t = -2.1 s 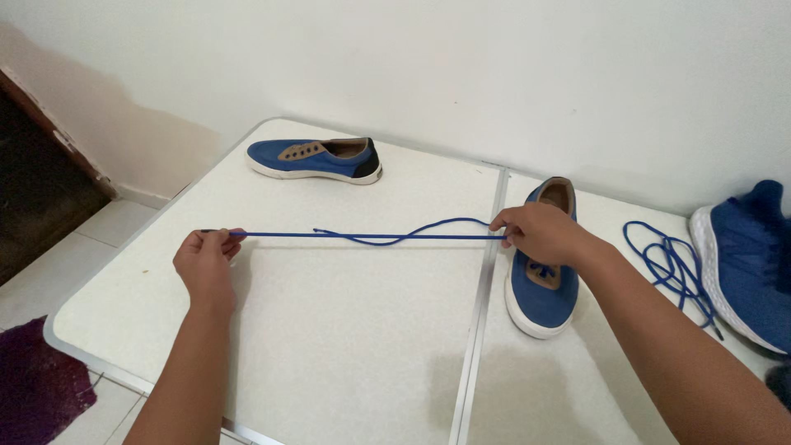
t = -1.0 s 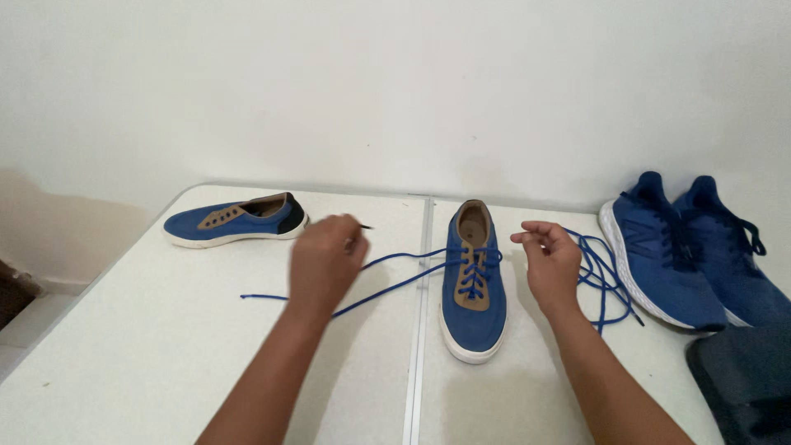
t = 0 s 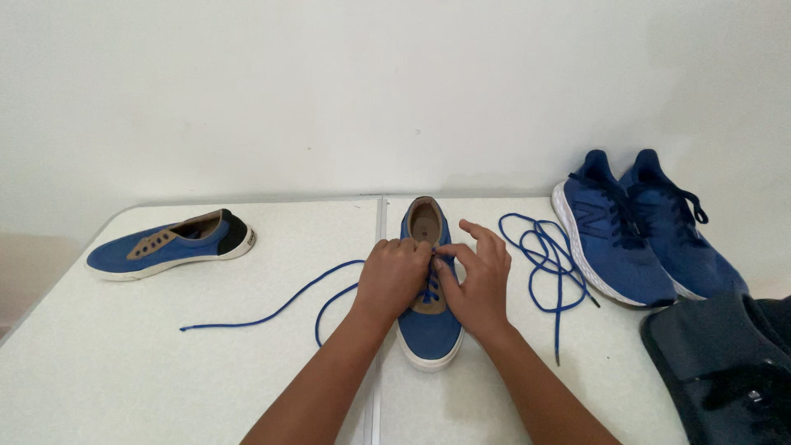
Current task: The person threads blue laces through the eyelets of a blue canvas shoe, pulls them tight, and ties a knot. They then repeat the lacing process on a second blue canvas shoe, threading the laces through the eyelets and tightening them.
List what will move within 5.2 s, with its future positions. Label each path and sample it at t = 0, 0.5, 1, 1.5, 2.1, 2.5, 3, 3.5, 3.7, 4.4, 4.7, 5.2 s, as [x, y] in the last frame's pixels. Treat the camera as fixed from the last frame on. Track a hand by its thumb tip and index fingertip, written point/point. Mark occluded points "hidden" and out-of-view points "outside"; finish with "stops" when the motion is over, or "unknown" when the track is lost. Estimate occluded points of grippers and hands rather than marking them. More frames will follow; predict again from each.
left hand: [418, 260]/[416, 261] [425, 259]/[415, 265] [425, 256]/[423, 257] [423, 252]/[422, 257] [425, 257]/[419, 263] [429, 257]/[425, 262] [431, 257]/[432, 258] [434, 260]/[431, 261] [433, 258]/[429, 260] [424, 267]/[418, 273] stops
right hand: [439, 263]/[442, 252] [439, 254]/[441, 251] [438, 255]/[439, 251] [464, 253]/[465, 245] [450, 266]/[455, 252] [451, 266]/[454, 255] [458, 261]/[453, 256] [450, 256]/[447, 259] [452, 254]/[448, 254] [501, 246]/[495, 244] [526, 245]/[517, 245] [488, 249]/[494, 228]

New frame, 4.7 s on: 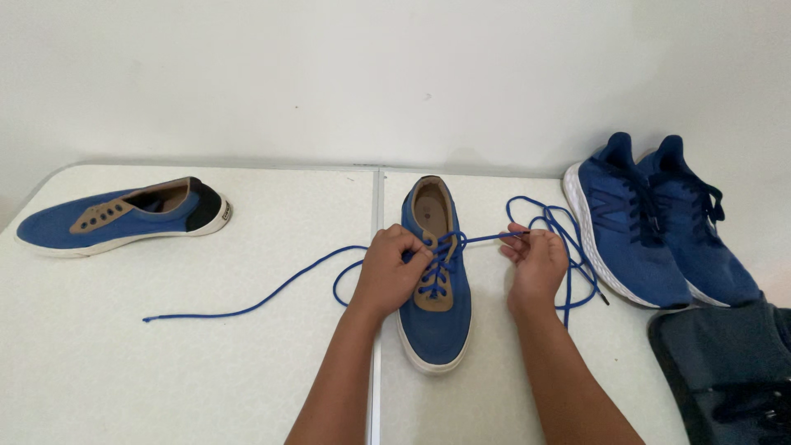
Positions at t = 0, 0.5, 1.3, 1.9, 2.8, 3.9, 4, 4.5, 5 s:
left hand: [428, 253]/[421, 261] [427, 254]/[423, 256] [415, 250]/[412, 258] [419, 255]/[414, 259] [408, 246]/[407, 255] [410, 247]/[408, 244] [405, 244]/[402, 238] [411, 243]/[411, 231] [403, 244]/[401, 245]
right hand: [537, 232]/[527, 232] [500, 236]/[509, 214] [537, 234]/[534, 236] [461, 254]/[462, 246] [510, 239]/[516, 219] [529, 232]/[524, 235] [540, 233]/[536, 234] [469, 247]/[462, 233] [467, 248]/[468, 252]

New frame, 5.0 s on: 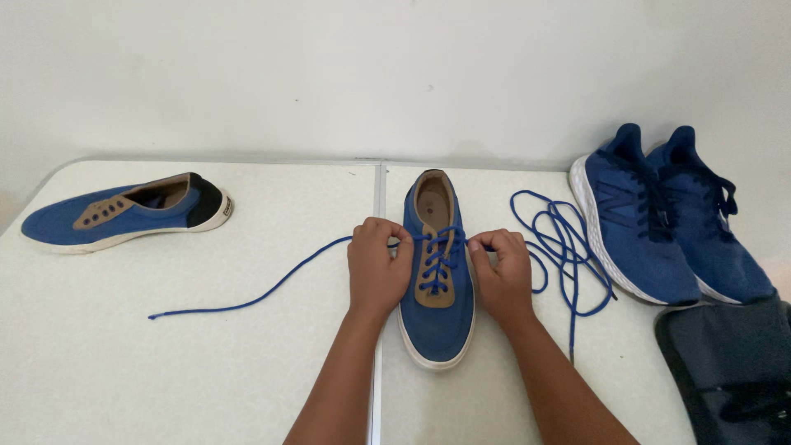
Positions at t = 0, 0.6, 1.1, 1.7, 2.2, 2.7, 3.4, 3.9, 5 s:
left hand: [406, 239]/[405, 240] [377, 232]/[379, 238] [417, 237]/[410, 225] [404, 237]/[399, 240] [392, 226]/[392, 232] [394, 227]/[384, 218] [429, 262]/[421, 260] stops
right hand: [472, 243]/[473, 246] [480, 237]/[481, 240] [455, 251]/[455, 231] [465, 243]/[463, 236] [482, 231]/[485, 236] [484, 236]/[490, 224] [452, 270]/[458, 264] [461, 254]/[462, 250] [446, 268]/[457, 254]

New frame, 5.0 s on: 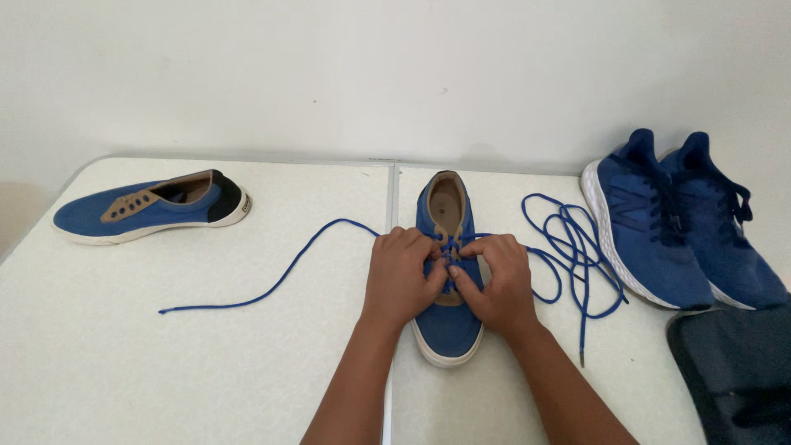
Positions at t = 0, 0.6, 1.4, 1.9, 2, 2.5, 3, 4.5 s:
left hand: [442, 263]/[433, 260] [439, 254]/[433, 253] [438, 259]/[431, 255] [434, 255]/[429, 253] [435, 256]/[429, 253] [441, 257]/[433, 253] [435, 245]/[436, 245] [438, 249]/[436, 236]

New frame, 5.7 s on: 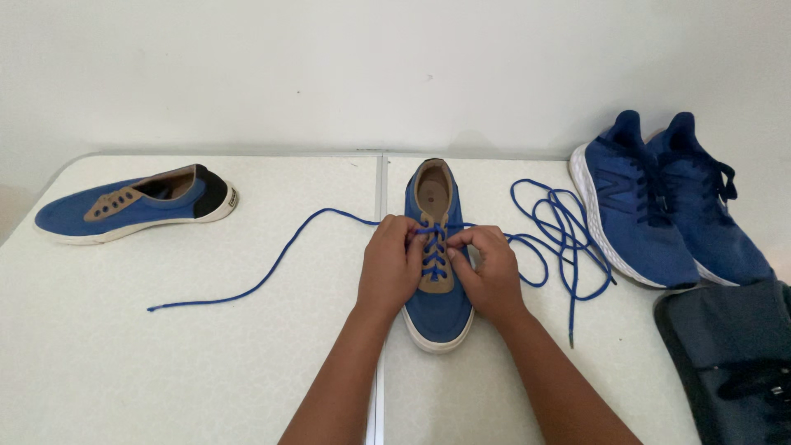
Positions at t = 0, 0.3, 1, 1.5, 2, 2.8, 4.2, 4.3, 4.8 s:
left hand: [421, 236]/[418, 231] [423, 243]/[417, 217] [419, 245]/[419, 209] [421, 231]/[417, 223] [409, 221]/[406, 226] [409, 227]/[406, 227] [434, 246]/[407, 205] [454, 274]/[412, 203] [460, 277]/[412, 205]
right hand: [452, 251]/[453, 244] [466, 237]/[468, 223] [471, 215]/[468, 219] [456, 228]/[459, 225] [464, 222]/[461, 227] [456, 225]/[458, 227] [448, 221]/[448, 221] [449, 219]/[450, 222] [446, 204]/[450, 213]

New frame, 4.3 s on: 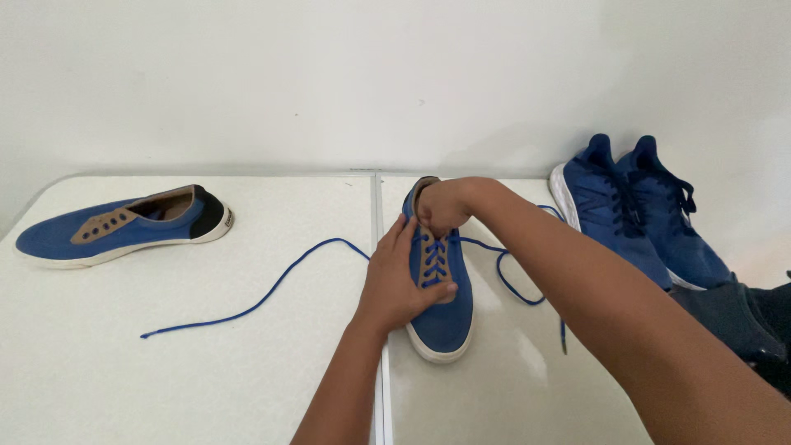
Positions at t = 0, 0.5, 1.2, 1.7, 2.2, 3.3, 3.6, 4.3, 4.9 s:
blue canvas shoe with tan trim: [439, 272] [442, 269] [438, 268] [428, 250] [431, 243] stops
left hand: [449, 286]/[407, 219] [455, 289]/[406, 222] [466, 307]/[411, 228] [456, 284]/[408, 208] [443, 282]/[425, 212] [441, 275]/[438, 219] [441, 278]/[432, 210] [448, 272]/[448, 213] [436, 270]/[424, 213]
right hand: [440, 234]/[441, 237] [438, 220]/[442, 228] [434, 234]/[443, 224] [438, 216]/[456, 220] [448, 227]/[458, 237] [450, 239]/[450, 261] [455, 243]/[454, 264] [452, 237]/[448, 256] [458, 227]/[451, 242]

